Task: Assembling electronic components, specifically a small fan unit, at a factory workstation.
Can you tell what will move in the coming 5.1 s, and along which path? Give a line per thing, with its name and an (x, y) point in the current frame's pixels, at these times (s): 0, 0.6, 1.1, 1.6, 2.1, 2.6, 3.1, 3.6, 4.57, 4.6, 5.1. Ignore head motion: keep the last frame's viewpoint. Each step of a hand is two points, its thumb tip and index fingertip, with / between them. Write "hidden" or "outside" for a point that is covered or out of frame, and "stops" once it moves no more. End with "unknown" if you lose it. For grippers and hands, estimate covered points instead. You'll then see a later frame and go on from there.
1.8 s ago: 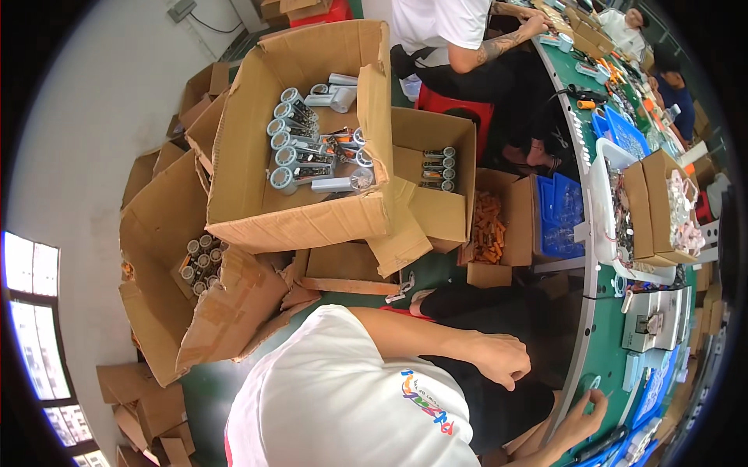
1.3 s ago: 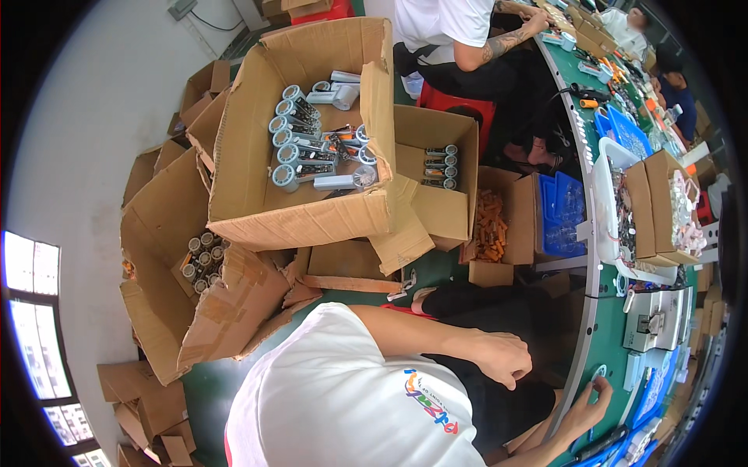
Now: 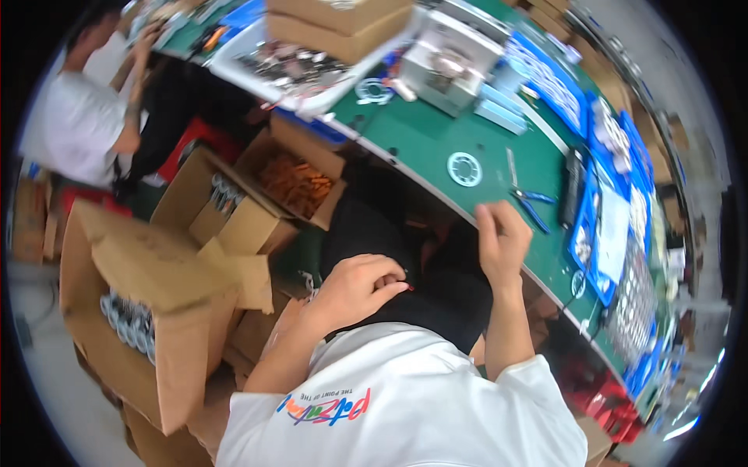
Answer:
light blue ring-shaped fan grille: (464, 169) (458, 183) (463, 134) stops
flat brown cardboard sheet: (261, 325) (261, 325) (261, 325) (261, 325) (293, 307) (289, 314) (272, 335) (308, 345) stops
left hand: (402, 291)/(400, 284) (404, 287)/(403, 280) (377, 287)/(375, 282) (294, 343)/(293, 344) (282, 312)/(277, 310) (273, 319)/(264, 318) (262, 343)/(263, 342) (309, 353)/(306, 352) (257, 330)/(247, 326) (252, 335)/(243, 328) (266, 346)/(266, 349)
right hand: (479, 214)/(481, 218) (464, 203)/(470, 194) (476, 176)/(478, 157) (471, 240)/(448, 239) (525, 221)/(490, 212) (515, 218)/(483, 212) (514, 219)/(482, 212) (515, 223)/(484, 214) (518, 222)/(488, 216) (519, 225)/(490, 218) (512, 220)/(485, 220)

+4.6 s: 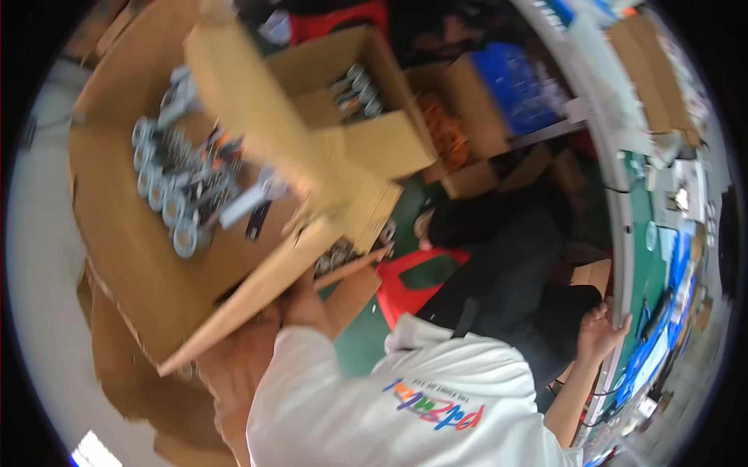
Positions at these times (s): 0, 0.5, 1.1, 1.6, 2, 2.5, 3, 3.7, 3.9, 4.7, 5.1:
white handheld fan: hidden (331, 280) (504, 279) (628, 285) (633, 283) (638, 302) (637, 286) (668, 300) (663, 296) stops
left hand: (302, 253)/(294, 240) (330, 280)/(324, 280) (482, 297)/(499, 275) (621, 285)/(637, 231) (634, 271)/(640, 217) (610, 295)/(659, 260) (633, 262)/(653, 218) (675, 290)/(681, 272) (662, 292)/(666, 286) (657, 298)/(660, 295) (658, 299)/(658, 298)
right hand: (631, 318)/(615, 297) (631, 312)/(614, 297) (537, 326)/(563, 282) (626, 317)/(639, 293) (619, 326)/(630, 302) (618, 331)/(637, 346) (613, 322)/(632, 301) (658, 317)/(660, 295) (656, 313)/(658, 294) stops

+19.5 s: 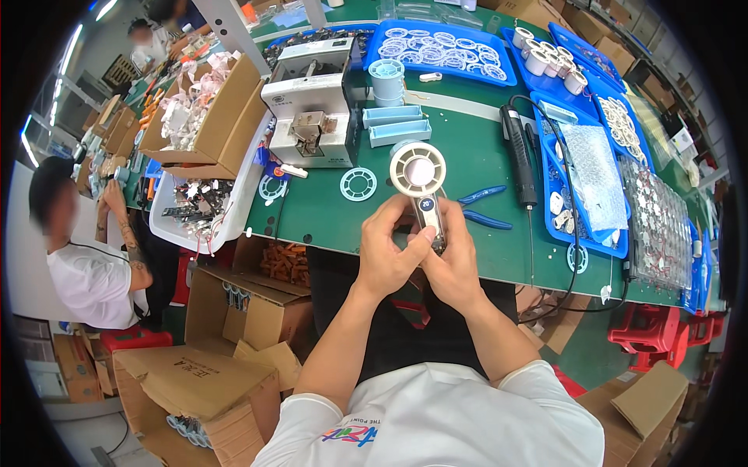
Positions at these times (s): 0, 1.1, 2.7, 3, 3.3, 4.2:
white handheld fan: hidden (424, 203) (427, 201) (427, 202) (428, 204) (440, 201)

